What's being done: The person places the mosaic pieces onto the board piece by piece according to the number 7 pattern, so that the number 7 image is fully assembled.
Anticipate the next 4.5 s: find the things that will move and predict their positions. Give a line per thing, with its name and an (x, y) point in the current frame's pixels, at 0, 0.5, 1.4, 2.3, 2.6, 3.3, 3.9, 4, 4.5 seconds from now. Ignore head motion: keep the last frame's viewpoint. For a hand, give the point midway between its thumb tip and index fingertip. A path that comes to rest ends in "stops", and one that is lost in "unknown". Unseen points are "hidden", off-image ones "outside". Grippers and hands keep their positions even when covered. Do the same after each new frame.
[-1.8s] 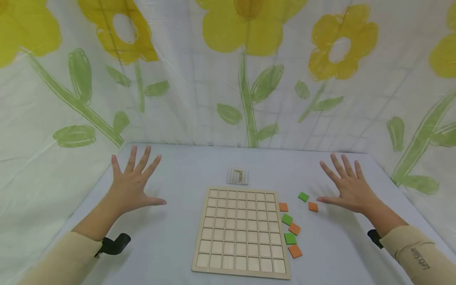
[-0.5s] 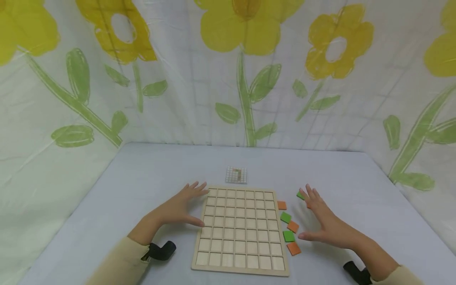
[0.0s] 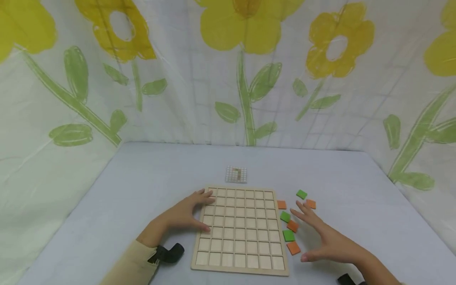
orange square mosaic tile: (294, 248) (294, 248) (294, 249) (286, 241) (270, 229) (241, 213) (228, 199) (228, 200) (228, 195)
right hand: (293, 232) (291, 249) (292, 250) (283, 242) (267, 231) (238, 214) (226, 201) (226, 201) (225, 196)

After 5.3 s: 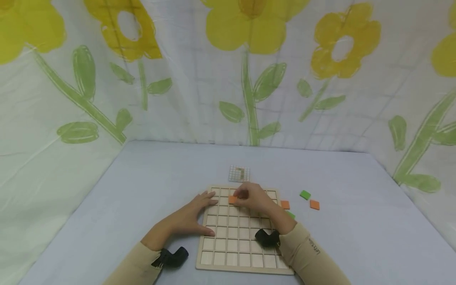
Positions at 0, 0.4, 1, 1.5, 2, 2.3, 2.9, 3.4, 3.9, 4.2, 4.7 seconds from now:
right hand: (230, 201) (231, 202) (231, 202) (231, 201) (243, 198) (261, 206) (285, 223) (291, 234) (292, 237) stops

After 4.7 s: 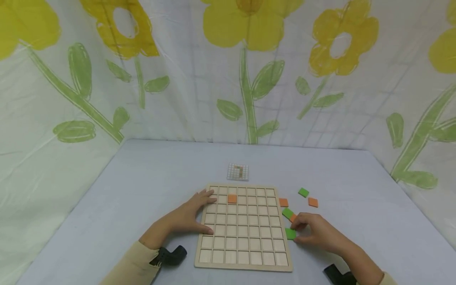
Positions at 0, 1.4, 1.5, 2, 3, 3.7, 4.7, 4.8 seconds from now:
green square mosaic tile: (291, 234) (270, 208) (264, 206) (252, 200) (242, 199) stops
right hand: (289, 236) (270, 210) (265, 208) (251, 201) (241, 200) stops

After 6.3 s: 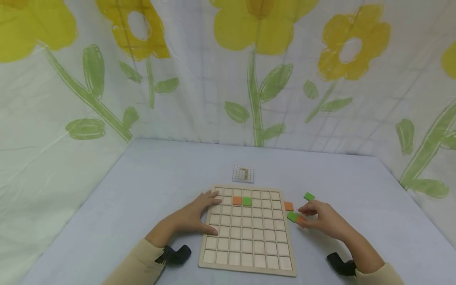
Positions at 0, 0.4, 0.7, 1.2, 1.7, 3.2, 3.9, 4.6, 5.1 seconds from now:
orange square mosaic tile: (301, 222) (301, 221) (301, 221) (302, 222) (302, 218) (267, 199) (258, 197) (257, 201) (257, 201)
right hand: (295, 219) (299, 224) (299, 224) (300, 224) (299, 221) (265, 201) (255, 198) (254, 202) (254, 202)

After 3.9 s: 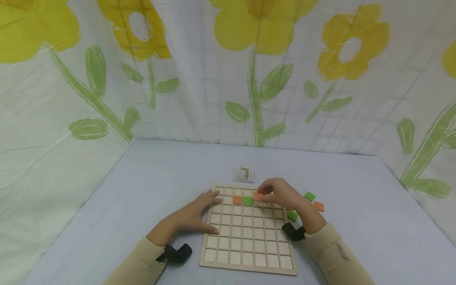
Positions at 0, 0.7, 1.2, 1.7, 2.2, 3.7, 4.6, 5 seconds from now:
right hand: (256, 197) (255, 201) (254, 201) (254, 201) (262, 200) (291, 217) (292, 218) (294, 218)

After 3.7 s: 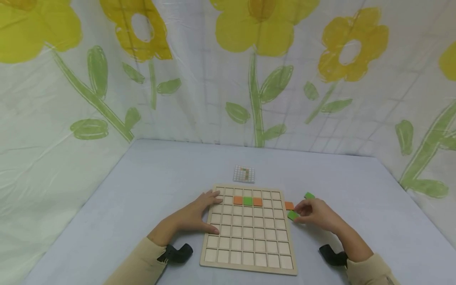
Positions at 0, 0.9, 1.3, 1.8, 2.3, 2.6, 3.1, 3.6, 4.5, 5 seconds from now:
green square mosaic tile: (293, 215) (294, 215) (295, 215) (293, 213) (280, 209) (272, 208) (264, 207) (257, 203) (258, 210) (258, 211)
right hand: (291, 217) (292, 218) (294, 218) (292, 215) (279, 210) (271, 209) (262, 208) (256, 205) (256, 212) (256, 213)

